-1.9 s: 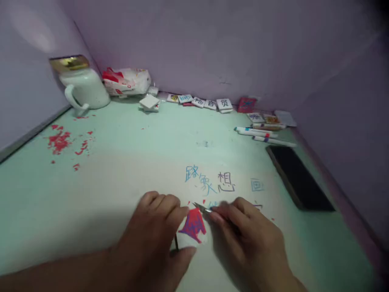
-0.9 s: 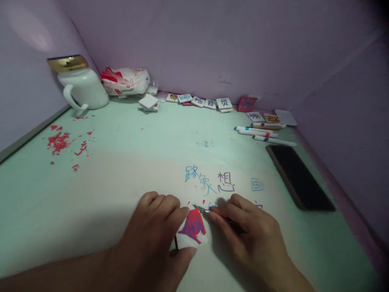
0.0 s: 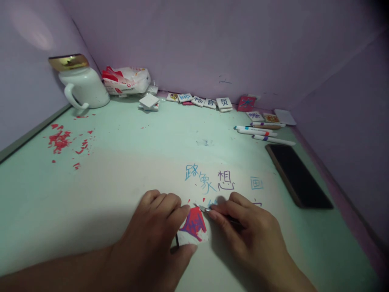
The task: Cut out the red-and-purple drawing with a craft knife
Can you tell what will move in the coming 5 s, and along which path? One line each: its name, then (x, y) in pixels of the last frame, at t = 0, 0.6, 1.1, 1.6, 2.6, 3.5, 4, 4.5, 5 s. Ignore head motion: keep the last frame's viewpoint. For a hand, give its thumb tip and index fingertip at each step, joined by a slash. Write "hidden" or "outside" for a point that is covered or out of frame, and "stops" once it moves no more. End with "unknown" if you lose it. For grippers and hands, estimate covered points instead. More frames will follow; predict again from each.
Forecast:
small white square with red-and-purple drawing: (192, 226) (193, 227) (192, 226) (192, 228) (193, 230) (206, 254) (197, 234) (195, 231) (195, 229)
metal craft knife: (214, 213) (214, 216) (214, 214) (214, 214) (230, 208) (219, 232) (240, 209) (220, 213) (218, 213)
left hand: (184, 235)/(193, 225) (185, 233)/(191, 225) (185, 235)/(193, 219) (187, 234)/(192, 225) (186, 239)/(192, 228) (198, 268)/(202, 248) (186, 241)/(196, 232) (184, 239)/(196, 226) (182, 235)/(197, 217)
right hand: (214, 211)/(216, 224) (214, 214)/(215, 226) (214, 211)/(213, 216) (214, 212)/(221, 224) (230, 207)/(226, 215) (222, 232)/(214, 242) (225, 205)/(238, 226) (227, 212)/(221, 214) (225, 211)/(219, 214)

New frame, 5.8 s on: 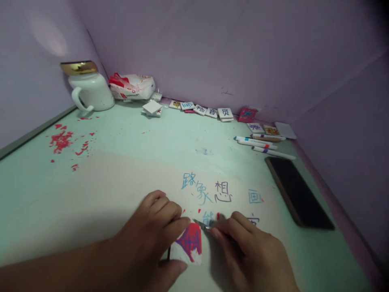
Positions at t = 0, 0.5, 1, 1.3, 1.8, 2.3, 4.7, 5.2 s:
small white square with red-and-purple drawing: (187, 243) (187, 245) (187, 246) (188, 244) (189, 248) (189, 252) (190, 243) (188, 261)
metal craft knife: (213, 231) (213, 234) (213, 237) (212, 233) (213, 236) (215, 239) hidden hidden
left hand: (175, 252)/(184, 244) (176, 255)/(187, 238) (173, 252)/(191, 231) (175, 254)/(191, 241) (178, 255)/(187, 244) (178, 258)/(184, 251) (181, 253)/(185, 263) (165, 254)/(166, 275)
right hand: (219, 228)/(216, 239) (217, 229)/(220, 245) (217, 233)/(221, 250) (215, 230)/(217, 243) (216, 231)/(221, 248) (215, 237)/(226, 253) unknown

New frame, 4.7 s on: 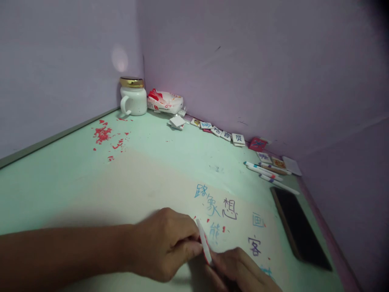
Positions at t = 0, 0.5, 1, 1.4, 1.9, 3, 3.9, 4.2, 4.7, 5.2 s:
small white square with red-and-purple drawing: (204, 241) (204, 253) (201, 248) (204, 244) (204, 244) (199, 237) stops
metal craft knife: hidden hidden (229, 256) (227, 234) (226, 233) (222, 234) (219, 236) (219, 236) (218, 235) (231, 230)
left hand: (197, 247)/(198, 257) (186, 243)/(184, 261) (188, 224)/(200, 199) (190, 238)/(206, 203) (190, 245)/(202, 236) (188, 245)/(198, 227) (191, 248)/(201, 232) (190, 248)/(201, 234) (190, 245)/(205, 231) (192, 248)/(202, 233)

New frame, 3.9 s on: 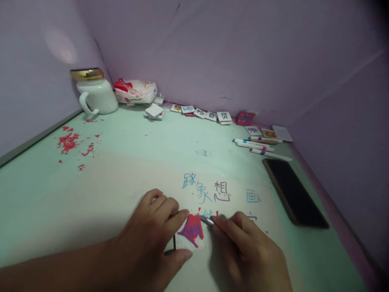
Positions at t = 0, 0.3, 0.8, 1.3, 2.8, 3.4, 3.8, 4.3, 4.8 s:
small white square with red-and-purple drawing: (190, 232) (190, 232) (191, 232) (191, 232) (191, 233) (190, 234) (190, 234) (191, 234) (198, 232)
metal craft knife: (212, 224) (212, 223) (211, 223) (224, 215) (213, 225) (214, 223) (212, 226) (227, 219) (232, 240)
left hand: (183, 244)/(191, 225) (182, 244)/(191, 228) (181, 242)/(194, 224) (183, 244)/(191, 227) (183, 244)/(191, 228) (183, 244)/(188, 233) (183, 245)/(188, 234) (185, 247)/(188, 231) (196, 249)/(193, 225)
right hand: (223, 230)/(212, 223) (220, 231)/(211, 224) (218, 226)/(211, 221) (228, 223)/(218, 213) (222, 233)/(213, 227) (221, 229)/(212, 218) (215, 230)/(210, 221) (228, 223)/(218, 215) (202, 240)/(202, 242)

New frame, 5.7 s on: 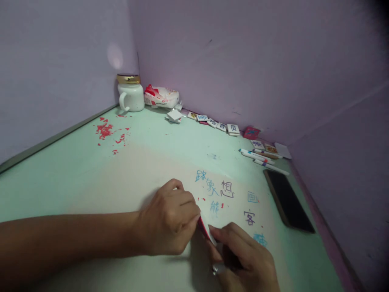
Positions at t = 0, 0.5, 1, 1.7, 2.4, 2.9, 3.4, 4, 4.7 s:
small white square with red-and-purple drawing: (205, 231) (199, 232) (196, 213) (199, 215) stops
metal craft knife: (216, 269) (240, 239) (233, 225) (219, 207) (219, 210) (217, 215) (215, 213) (213, 211) (217, 211)
left hand: (195, 211)/(197, 224) (190, 203)/(193, 212) (205, 224)/(201, 203) (194, 226)/(201, 206) (185, 225)/(203, 209) (186, 222)/(204, 209) (186, 224)/(200, 215) stops
right hand: (212, 244)/(205, 238) (204, 235)/(201, 232) (217, 224)/(216, 207) (224, 210)/(215, 207) (221, 211)/(216, 212) (220, 216)/(213, 216) (222, 217)/(214, 216) (221, 216)/(216, 222) (223, 214)/(215, 214)

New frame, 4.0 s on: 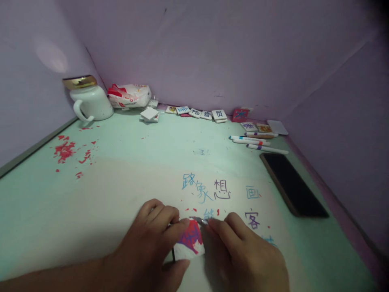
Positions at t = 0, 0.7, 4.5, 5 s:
small white square with red-and-purple drawing: (189, 238) (188, 240) (187, 279) (180, 272)
metal craft knife: (207, 224) (211, 223) hidden (234, 267)
left hand: (174, 250)/(188, 237) (174, 252)/(189, 237) (171, 253)/(171, 271) (173, 235)/(175, 245)
right hand: (215, 231)/(212, 236) (217, 226)/(211, 225) unknown

